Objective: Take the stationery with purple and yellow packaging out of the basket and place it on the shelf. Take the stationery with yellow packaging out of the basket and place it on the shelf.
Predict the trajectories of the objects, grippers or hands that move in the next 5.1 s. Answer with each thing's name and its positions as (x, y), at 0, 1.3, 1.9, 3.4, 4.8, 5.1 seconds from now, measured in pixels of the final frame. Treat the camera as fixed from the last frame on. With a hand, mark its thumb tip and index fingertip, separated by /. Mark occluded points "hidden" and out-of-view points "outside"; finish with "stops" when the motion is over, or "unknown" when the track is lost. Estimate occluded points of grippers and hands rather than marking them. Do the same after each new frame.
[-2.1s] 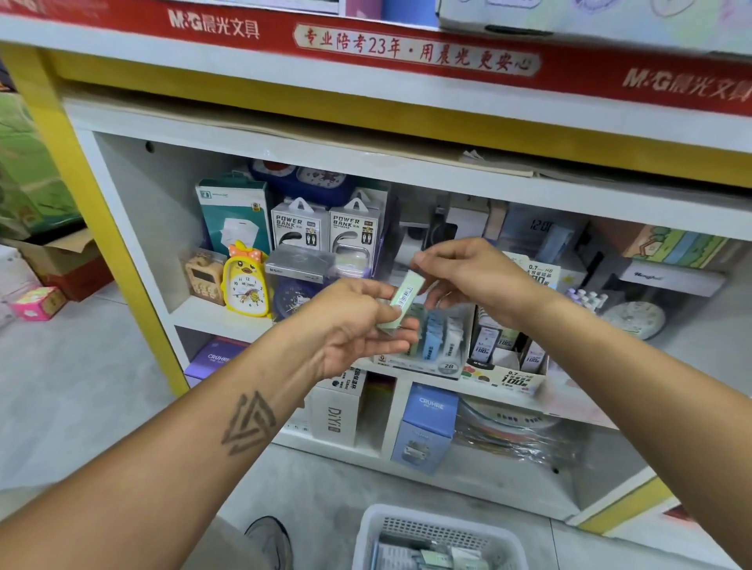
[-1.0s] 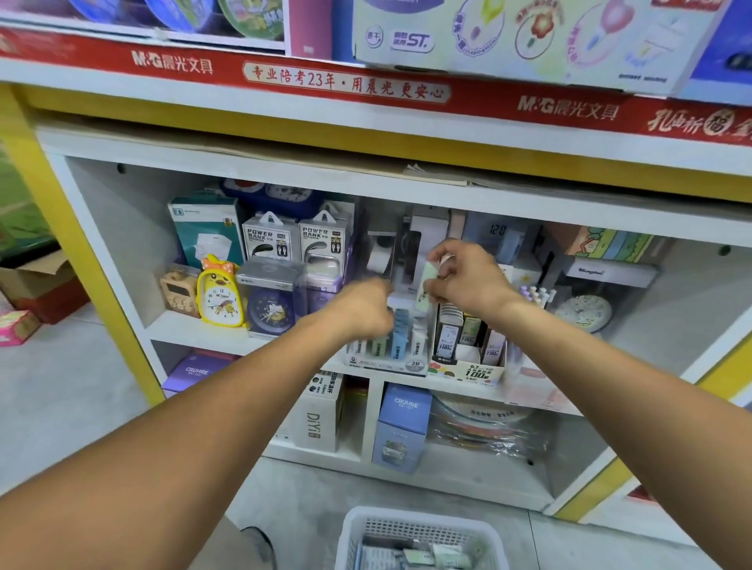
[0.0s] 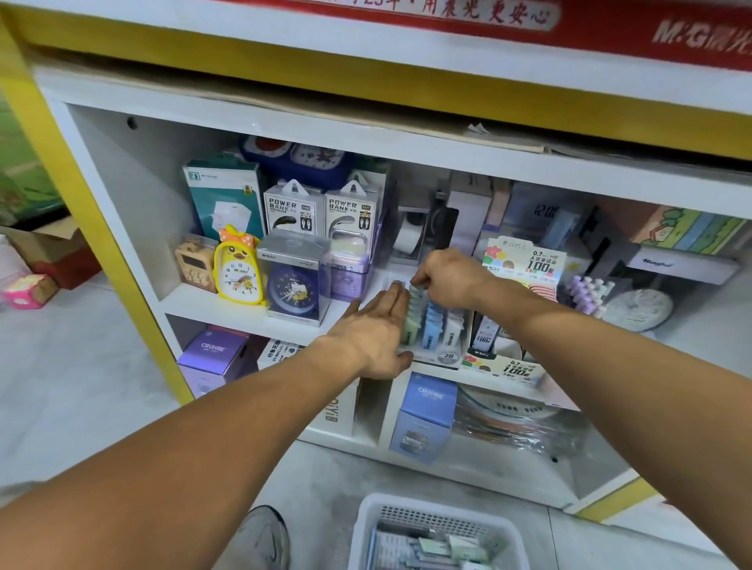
yellow-capped lead refill case: hidden outside outside (551, 514) (642, 323) (620, 304)
bunch of pencils with yellow lead case: hidden outside outside (508, 458) (536, 325) (498, 308)
left hand: (410, 355)/(405, 286) outside outside (530, 496)/(537, 479) (576, 335)/(572, 336) (528, 307)/(528, 307)
right hand: (433, 286)/(412, 279) outside outside (584, 490)/(570, 441) (642, 296)/(643, 299) (620, 272)/(620, 273)

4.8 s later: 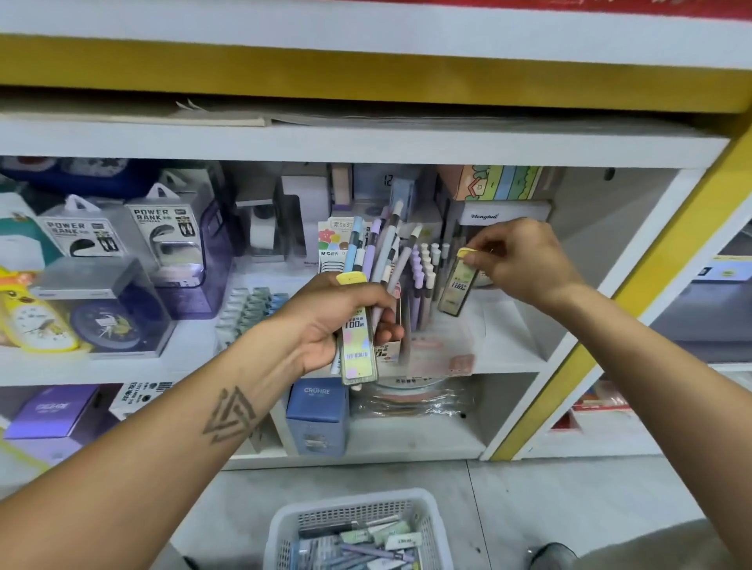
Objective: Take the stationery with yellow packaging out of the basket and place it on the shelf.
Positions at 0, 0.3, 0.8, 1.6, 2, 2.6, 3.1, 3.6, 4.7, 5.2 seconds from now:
yellow-capped lead refill case: (458, 282) (416, 272) (351, 303) (345, 315) (345, 315) (345, 315) hidden hidden hidden hidden
bunch of pencils with yellow lead case: (358, 308) (311, 300) (263, 312) (288, 315) (270, 305) (246, 304) (343, 301) (358, 306) (333, 329) (331, 308)
grey mechanical pencil: hidden hidden hidden (340, 282) (387, 270) (418, 271) (463, 266) (444, 276) hidden hidden
pale pink mechanical pencil: hidden hidden hidden hidden hidden hidden hidden hidden (413, 246) (469, 268)
left hand: (394, 310)/(395, 311) (341, 292)/(339, 293) (300, 312)/(299, 310) (329, 320)/(329, 320) (306, 304)/(303, 301) (285, 302)/(282, 300) (381, 302)/(382, 297) (397, 306)/(399, 302) (380, 342)/(381, 334) (378, 312)/(376, 301)
right hand: (464, 254)/(467, 256) (427, 236)/(426, 237) (365, 274)/(365, 264) (355, 244)/(358, 239) (404, 237)/(410, 221) (416, 207)/(409, 202) (477, 233)/(478, 227) (456, 247)/(459, 251) (471, 213)/(464, 206) (482, 220)/(478, 219)

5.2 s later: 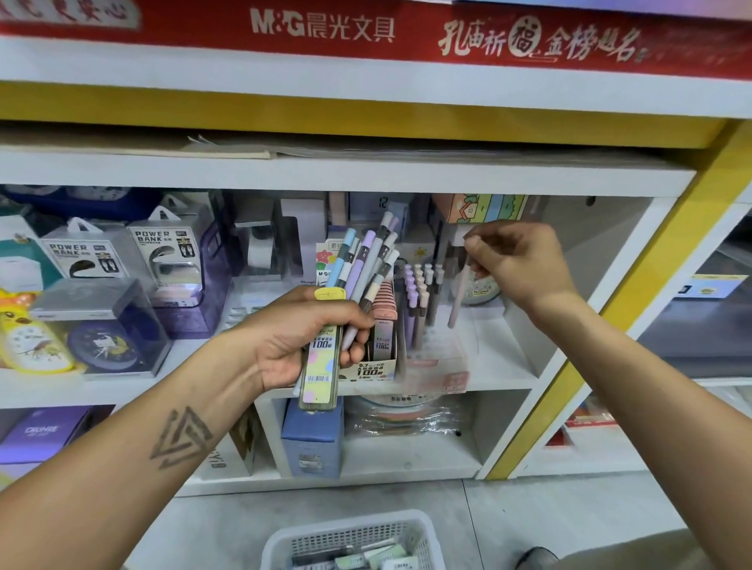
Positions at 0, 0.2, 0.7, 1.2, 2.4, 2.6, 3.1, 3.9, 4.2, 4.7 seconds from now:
bunch of pencils with yellow lead case: (329, 328) (340, 329) (346, 330) (342, 332) (331, 330) (333, 335) (337, 343) (353, 353) (324, 336) (330, 332)
pale pink mechanical pencil: (462, 288) (454, 292) (451, 289) (445, 295) (455, 275) (442, 306) (430, 323) hidden hidden hidden
purple mechanical pencil: hidden hidden hidden hidden hidden hidden hidden (409, 283) (452, 266) (426, 316)
left hand: (374, 331)/(373, 321) (383, 333)/(383, 323) (388, 333)/(391, 325) (387, 337)/(387, 328) (379, 335)/(379, 327) (379, 340)/(380, 332) (384, 348)/(385, 341) (400, 364)/(403, 357) (375, 345)/(374, 336) (376, 334)/(376, 325)
right hand: (473, 242)/(469, 241) (470, 257)/(468, 247) (466, 266)/(469, 266) (461, 271)/(454, 270) (468, 240)/(451, 234) (459, 268)/(446, 260) (446, 291)/(432, 287) (440, 247)/(431, 240) (496, 218)/(490, 216) (433, 278)/(438, 272)

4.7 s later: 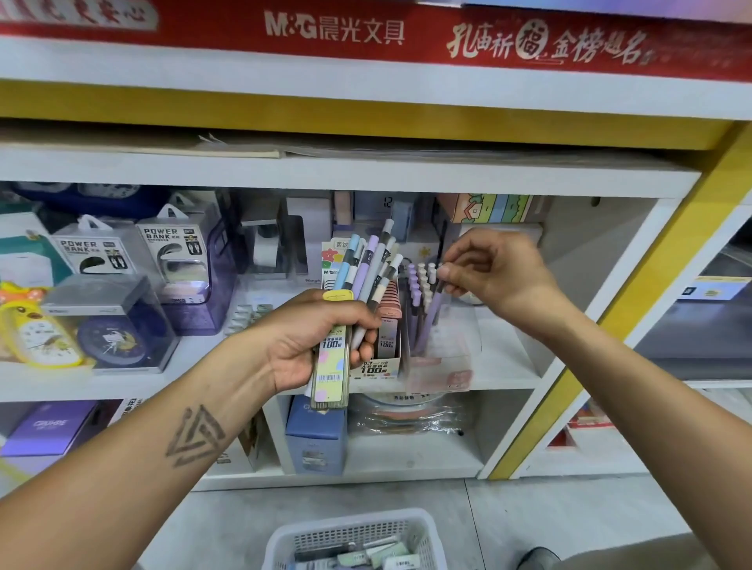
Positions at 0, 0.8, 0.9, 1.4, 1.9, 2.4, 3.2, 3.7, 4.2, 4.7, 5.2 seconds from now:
bunch of pencils with yellow lead case: (336, 329) (345, 342) (348, 344) (340, 342) (344, 336) (347, 339) (334, 340) (336, 342) (345, 348) (347, 347) (346, 341)
light grey mechanical pencil: hidden (393, 273) (398, 276) (450, 271) (441, 299) (438, 298) hidden hidden hidden hidden hidden
purple mechanical pencil: (363, 270) (376, 285) (382, 287) (387, 296) (388, 289) (395, 291) (438, 295) (427, 328) hidden hidden hidden
light grey mechanical pencil: hidden hidden hidden hidden hidden hidden (374, 299) (376, 300) (393, 299) (429, 283) (438, 301)
left hand: (382, 332)/(382, 323) (391, 351)/(390, 345) (396, 352)/(396, 347) (388, 348)/(387, 340) (390, 341)/(390, 332) (396, 346)/(398, 335) (384, 344)/(383, 334) (386, 347)/(383, 337) (396, 355)/(397, 344) (397, 351)/(399, 343) (390, 337)/(398, 339)
right hand: (438, 277)/(443, 271) (426, 255)/(422, 257) (428, 240)/(426, 240) (483, 230)/(476, 227) (446, 279)/(449, 276) (440, 277)/(431, 268) (460, 246)/(457, 242) (433, 305)/(433, 308) (420, 286)/(414, 280) (469, 239)/(462, 237) (447, 277)/(451, 276)

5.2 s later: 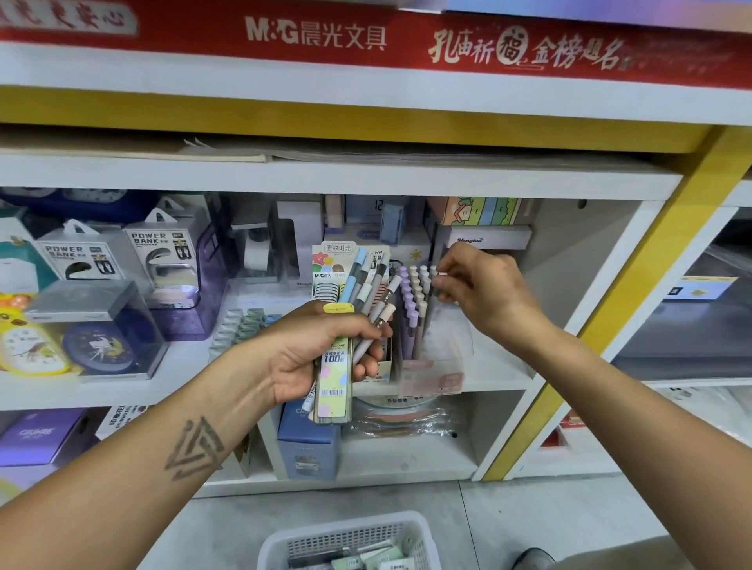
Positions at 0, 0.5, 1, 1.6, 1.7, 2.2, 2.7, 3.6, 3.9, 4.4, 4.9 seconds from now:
bunch of pencils with yellow lead case: (336, 344) (341, 349) (340, 351) (349, 351) (351, 353) (353, 357) (348, 356) (346, 351) (341, 351) (340, 351) (352, 359)
pale pink mechanical pencil: hidden (396, 305) (417, 293) (436, 313) (435, 316) (429, 327) hidden hidden hidden hidden hidden
grey mechanical pencil: hidden (391, 287) (391, 290) (396, 292) (403, 294) (400, 312) (432, 291) (439, 306) (440, 308) (438, 310) hidden
grey mechanical pencil: hidden hidden hidden hidden hidden hidden hidden (366, 287) (362, 286) (361, 286) (381, 294)
pale pink mechanical pencil: hidden (382, 339) (384, 342) (388, 343) (392, 345) (396, 348) (392, 348) (382, 340) (379, 339) (379, 341) (394, 348)
left hand: (380, 340)/(389, 342) (388, 342)/(400, 340) (386, 344)/(402, 338) (392, 347)/(405, 333) (395, 349)/(406, 339) (399, 351)/(409, 345) (396, 353)/(403, 345) (385, 347)/(396, 332) (382, 347)/(393, 332) (383, 350)/(393, 333) (398, 357)/(408, 343)
right hand: (437, 279)/(441, 279) (429, 263)/(424, 273) (456, 249)/(444, 258) (457, 275)/(443, 276) (451, 279)/(439, 281) (429, 301)/(430, 302) (465, 248)/(463, 243) (452, 281)/(455, 285) (450, 276)/(451, 281) (450, 281)/(452, 287) (407, 264)/(403, 281)

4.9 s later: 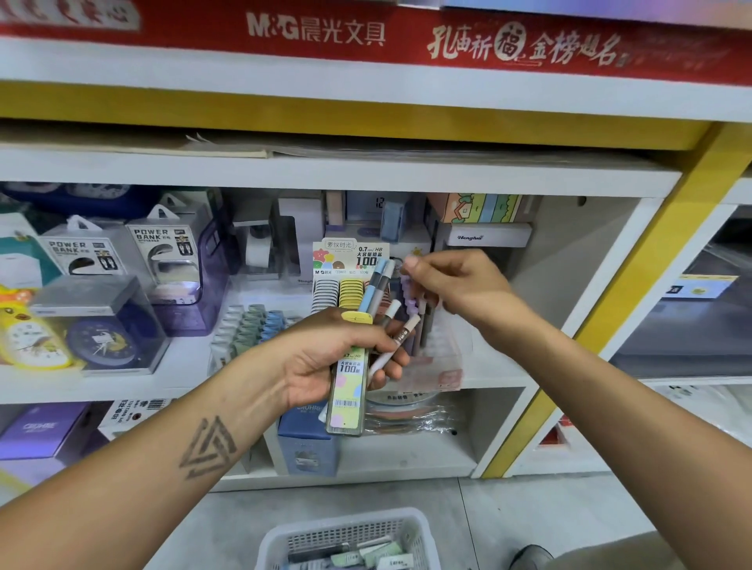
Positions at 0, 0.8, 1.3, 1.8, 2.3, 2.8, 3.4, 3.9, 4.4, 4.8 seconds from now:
bunch of pencils with yellow lead case: (351, 354) (340, 341) (339, 342) (336, 342) (342, 344) (345, 347) (337, 338) (346, 346) (358, 344) (346, 348)
grey mechanical pencil: (381, 289) (441, 307) (437, 316) (436, 312) (444, 314) (435, 319) hidden hidden hidden hidden
pale pink mechanical pencil: (394, 343) (379, 328) (379, 328) (378, 328) (383, 329) (389, 334) (440, 310) (423, 335) hidden hidden
white mechanical pencil: hidden (368, 325) (370, 324) (368, 324) (374, 326) (378, 330) (356, 326) (378, 329) (395, 329) (439, 311)
left hand: (397, 352)/(407, 339) (382, 334)/(388, 326) (380, 336)/(388, 326) (379, 337)/(387, 325) (383, 339)/(397, 331) (394, 344)/(407, 332) (375, 321)/(384, 319) (390, 328)/(396, 323) (400, 321)/(415, 324) (390, 329)/(387, 320)
right hand: (407, 260)/(403, 277) (451, 279)/(456, 278) (439, 291)/(441, 295) (425, 294)/(431, 290) (451, 275)/(451, 276) (434, 286)/(436, 288) (460, 262)/(451, 258) (426, 319)/(429, 315) (421, 290)/(418, 287) (450, 275)/(453, 269)

